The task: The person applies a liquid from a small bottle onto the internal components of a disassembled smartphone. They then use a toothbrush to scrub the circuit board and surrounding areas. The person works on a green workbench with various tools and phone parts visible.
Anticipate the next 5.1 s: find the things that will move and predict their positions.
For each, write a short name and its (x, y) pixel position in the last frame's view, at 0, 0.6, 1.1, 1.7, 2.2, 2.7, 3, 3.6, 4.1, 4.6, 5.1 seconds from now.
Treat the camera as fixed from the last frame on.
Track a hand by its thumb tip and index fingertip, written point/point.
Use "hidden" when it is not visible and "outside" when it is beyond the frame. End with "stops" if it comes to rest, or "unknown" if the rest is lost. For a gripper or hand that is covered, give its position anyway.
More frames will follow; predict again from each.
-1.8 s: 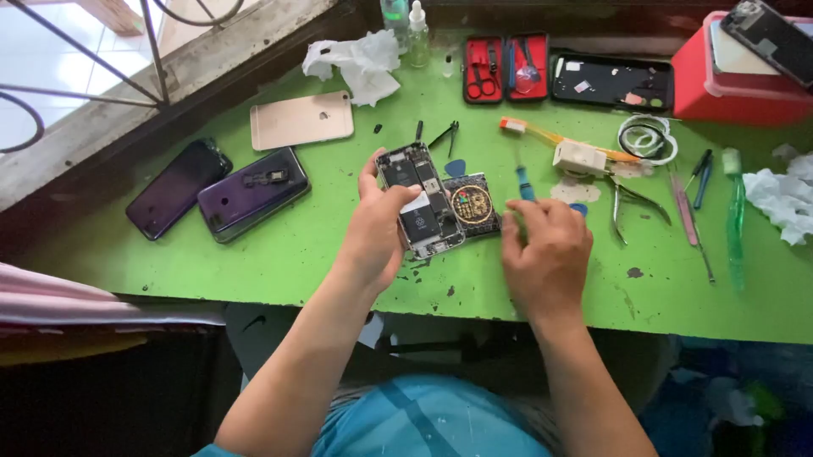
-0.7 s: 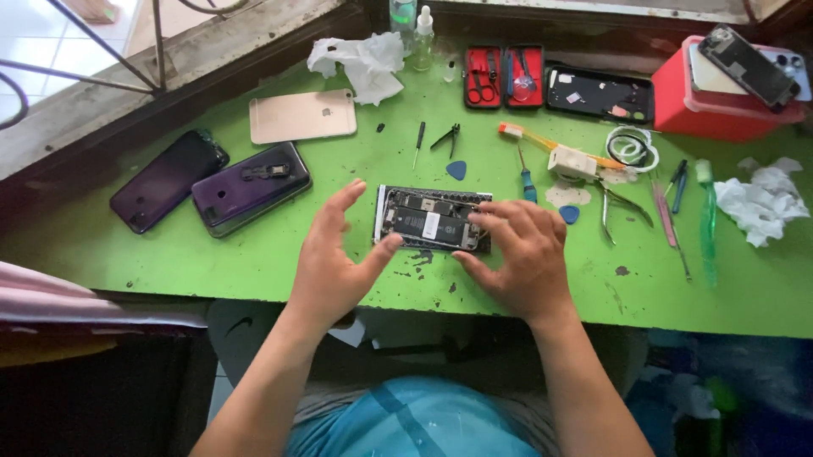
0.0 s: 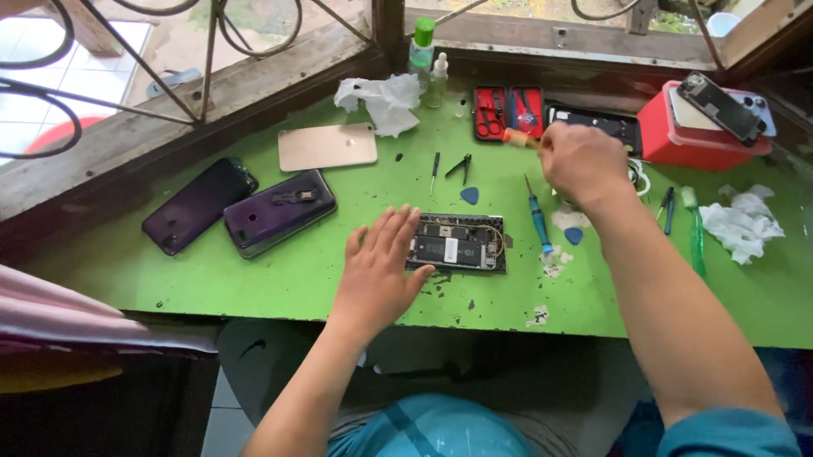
orange toothbrush: (549, 149) (540, 212) (524, 217) (527, 220) (529, 228) stops
small white squeeze bottle: (460, 109) (460, 109) (469, 117) (481, 127) (520, 270) (507, 294) (510, 268) (468, 252) (433, 242) stops
tiny black bottle cap: (462, 102) (462, 102) hidden hidden hidden hidden hidden (406, 194) stops
left hand: (433, 266)/(415, 216) (446, 262)/(428, 220) (474, 104)/(470, 89) (475, 135)/(465, 133) (525, 262)/(513, 259) (517, 291)/(487, 277) (471, 226)/(443, 237) (403, 200)/(407, 193) (416, 253)/(427, 212) (415, 268)/(417, 223) (420, 269)/(421, 223)
right hand: (544, 157)/(545, 153) (552, 219)/(542, 212) (528, 231)/(526, 226) (527, 228)/(533, 224) (519, 276)/(505, 251) (506, 299)/(488, 293) (511, 279)/(503, 259) (464, 259)/(470, 246) (430, 245)/(438, 234) stops

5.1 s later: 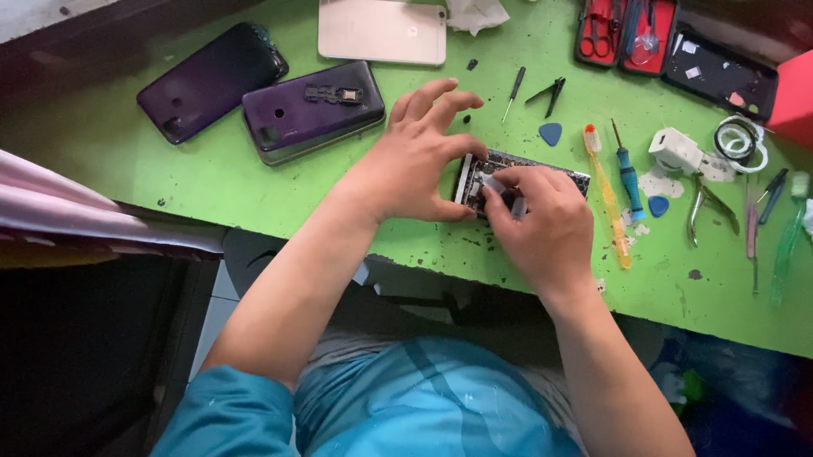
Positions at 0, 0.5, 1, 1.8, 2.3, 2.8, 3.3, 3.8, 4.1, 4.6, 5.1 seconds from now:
opened smartphone with exposed battery: (520, 194) (523, 191) (531, 170) (513, 196) (513, 196) (518, 196) (520, 197) (518, 207) (528, 229) (534, 286) (533, 284)
small white squeeze bottle: (494, 185) (580, 169) (592, 175) (566, 169) (565, 165) (566, 167) (594, 168) (603, 194) (620, 214) (635, 221) (636, 224)
left hand: (470, 217)/(482, 161) (484, 213)/(495, 148) (541, 161)/(543, 107) (515, 147)/(546, 148) (519, 145)/(550, 144) (528, 147)/(560, 154) (512, 137)/(569, 161) (510, 137)/(567, 131) (539, 146)/(598, 149) (556, 175)/(632, 197) (553, 176)/(631, 192)
right hand: (490, 190)/(500, 181) (580, 175)/(583, 163) (585, 179)/(599, 168) (559, 169)/(571, 163) (556, 163)/(567, 164) (562, 167)/(567, 166) (598, 173)/(597, 164) (623, 199)/(608, 181) (640, 217)/(624, 196) (647, 224)/(642, 215) (648, 226)/(640, 214)

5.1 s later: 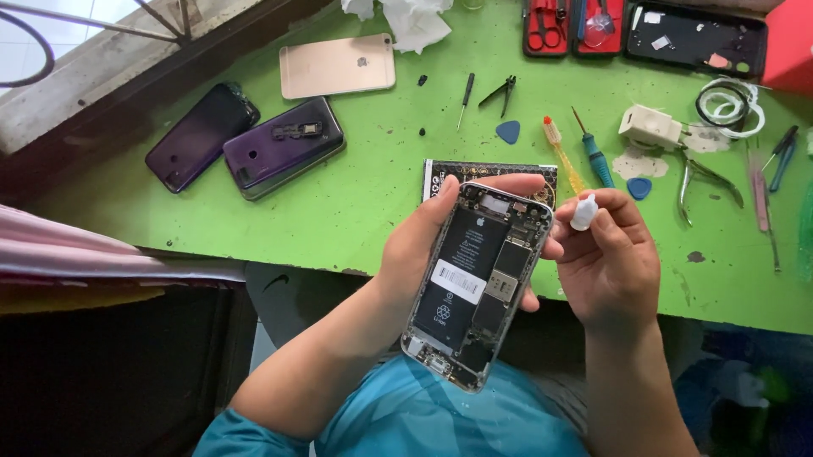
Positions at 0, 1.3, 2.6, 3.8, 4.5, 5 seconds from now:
opened smartphone with exposed battery: (476, 286) (498, 244) (466, 227) (459, 225) (517, 243) (526, 208)
small white squeeze bottle: (584, 213) (564, 208) (479, 184) (480, 181) (583, 216) (607, 241)
left hand: (455, 181)/(545, 184) (443, 168)/(517, 168) (424, 190)/(462, 163) (428, 187)/(466, 160) (469, 160)/(504, 159) (520, 164)/(515, 156)
right hand: (598, 214)/(586, 203) (565, 224)/(574, 207) (471, 187)/(485, 181) (474, 186)/(487, 180) (583, 227)/(596, 219) (603, 255)/(621, 240)

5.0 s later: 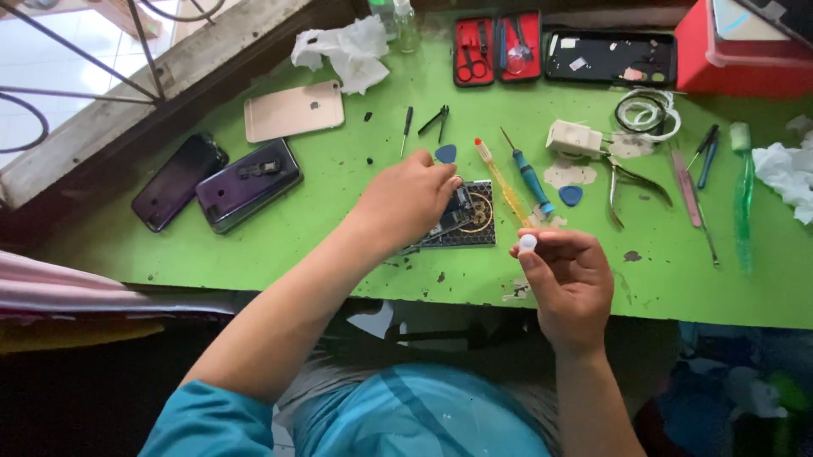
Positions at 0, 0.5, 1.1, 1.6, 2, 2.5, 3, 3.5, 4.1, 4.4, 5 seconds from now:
opened smartphone with exposed battery: (438, 218) (422, 226) stops
small white squeeze bottle: (527, 244) (515, 243) (500, 246) (495, 243) (492, 246) (498, 250) (508, 259) (521, 250) (480, 168) (461, 129) (424, 54)
tiny black bottle cap: (370, 161) (363, 151) (354, 138) (447, 210) (483, 237) (492, 243) (504, 252) hidden hidden hidden (424, 44)
left hand: (454, 181)/(455, 174) (407, 133)/(394, 134) (359, 144)/(356, 130) (442, 207)/(448, 202) (479, 242)/(481, 232) (486, 246)/(495, 238) (506, 248)/(503, 245) (518, 263)/(524, 240) (427, 65)/(437, 50) (424, 59)/(436, 57) (378, 0)/outside
right hand: (525, 257)/(539, 242) (506, 259)/(520, 243) (493, 261)/(503, 247) (489, 255)/(500, 243) (487, 253)/(498, 241) (494, 258)/(498, 246) (501, 269)/(508, 257) (530, 255)/(539, 251) (558, 242)/(534, 245) (555, 243)/(533, 245) (525, 249)/(521, 234)

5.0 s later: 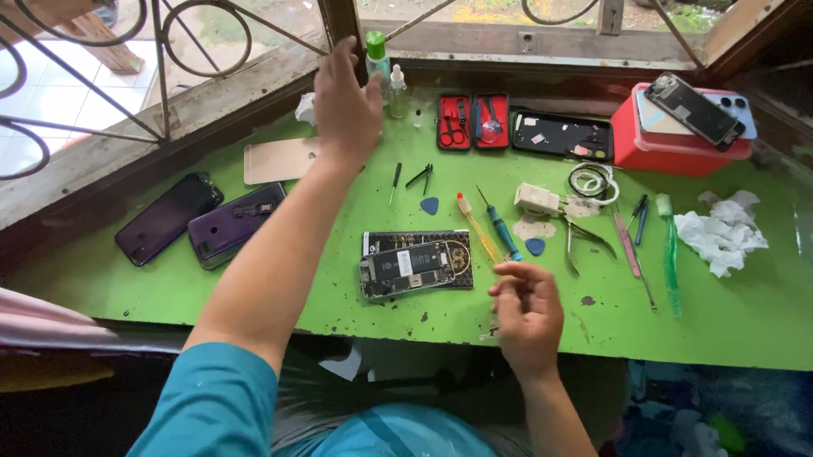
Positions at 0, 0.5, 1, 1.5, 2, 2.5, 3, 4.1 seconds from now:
orange toothbrush: (481, 236) (481, 232) (494, 237) (485, 248) (478, 256) (406, 248) (395, 253) (396, 241)
clear bottle with green cap: (377, 67) (376, 63) (358, 128) (386, 235) (362, 208) (363, 203) (349, 191) (350, 176)
left hand: (377, 73)/(350, 42) (388, 80)/(365, 48) (367, 142)/(377, 110) (413, 250)/(410, 221) (379, 216)/(376, 179) (362, 195)/(379, 181) (353, 190)/(377, 175) (352, 172)/(378, 154)
right hand: (500, 289)/(497, 276) (485, 251)/(490, 244) (488, 249)/(496, 234) (480, 266)/(475, 251) (474, 275)/(470, 259) (402, 255)/(400, 231) (376, 239)/(387, 218) (380, 240)/(393, 212)

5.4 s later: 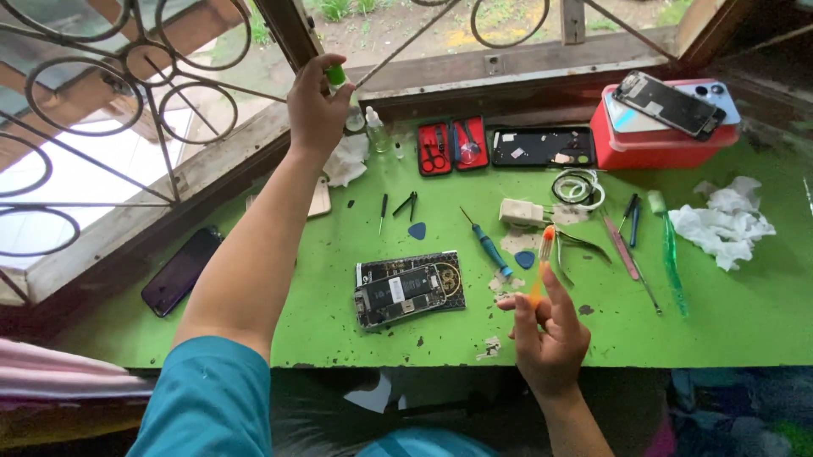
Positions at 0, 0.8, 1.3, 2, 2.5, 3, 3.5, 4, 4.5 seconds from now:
orange toothbrush: (537, 284) (533, 285) (533, 284) (532, 284) (455, 305) (448, 323) (458, 324) stops
clear bottle with green cap: (344, 96) (350, 108) (347, 112) (344, 126) stops
left hand: (351, 87)/(341, 63) (359, 96)/(348, 77) (356, 102)/(344, 77) (349, 107)/(322, 76) (411, 334)/(398, 292) (404, 316)/(386, 275) (404, 316)/(396, 288) (406, 317)/(396, 284) (406, 317)/(394, 280)
right hand: (522, 302)/(546, 267) (519, 300)/(543, 265) (519, 299)/(541, 266) (517, 299)/(539, 264) (465, 328)/(451, 297) (450, 345)/(445, 311) (458, 351)/(454, 315) (461, 350)/(455, 316) (462, 355)/(458, 321)

